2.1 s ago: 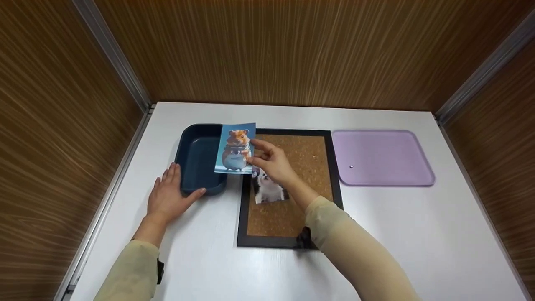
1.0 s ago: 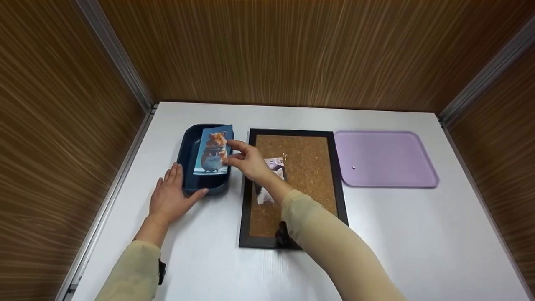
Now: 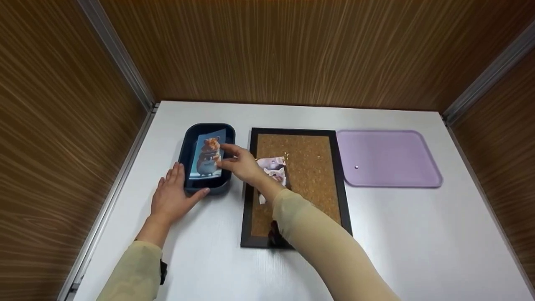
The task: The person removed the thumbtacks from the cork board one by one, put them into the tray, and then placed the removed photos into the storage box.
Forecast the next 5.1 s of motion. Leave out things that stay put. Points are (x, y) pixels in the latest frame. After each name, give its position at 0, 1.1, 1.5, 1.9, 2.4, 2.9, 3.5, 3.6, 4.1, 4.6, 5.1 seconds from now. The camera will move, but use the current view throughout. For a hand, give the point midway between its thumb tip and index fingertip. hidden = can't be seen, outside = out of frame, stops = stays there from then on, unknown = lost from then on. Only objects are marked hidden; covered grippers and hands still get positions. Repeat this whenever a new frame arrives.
blue hamster photo: (208, 155) (203, 159) (200, 160) (201, 162) (202, 164) (207, 163) (213, 163) (211, 164) (208, 168) stops
right hand: (224, 152) (217, 155) (215, 156) (214, 157) (213, 158) (216, 159) (221, 160) (219, 162) (221, 160) (237, 149) (268, 141)

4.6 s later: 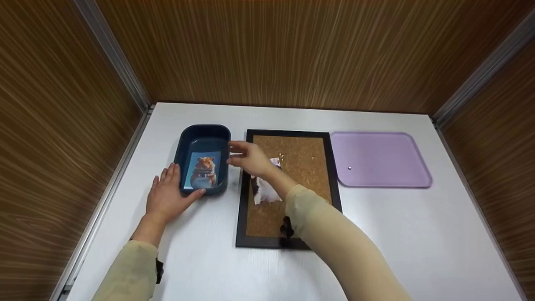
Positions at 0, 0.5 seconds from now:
right hand: (233, 150) (263, 142)

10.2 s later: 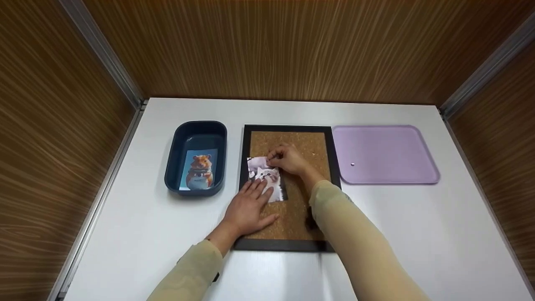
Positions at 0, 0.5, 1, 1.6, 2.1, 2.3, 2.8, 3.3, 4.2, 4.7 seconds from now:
small silver thumbtack: (267, 161) (268, 162) (268, 162) (270, 160) (282, 157) (292, 155) (314, 154) (332, 153) (358, 159) (363, 165)
right hand: (273, 159) (273, 160) (273, 161) (274, 158) (289, 153) (300, 152) (322, 151) (341, 150) (365, 157) (369, 163)

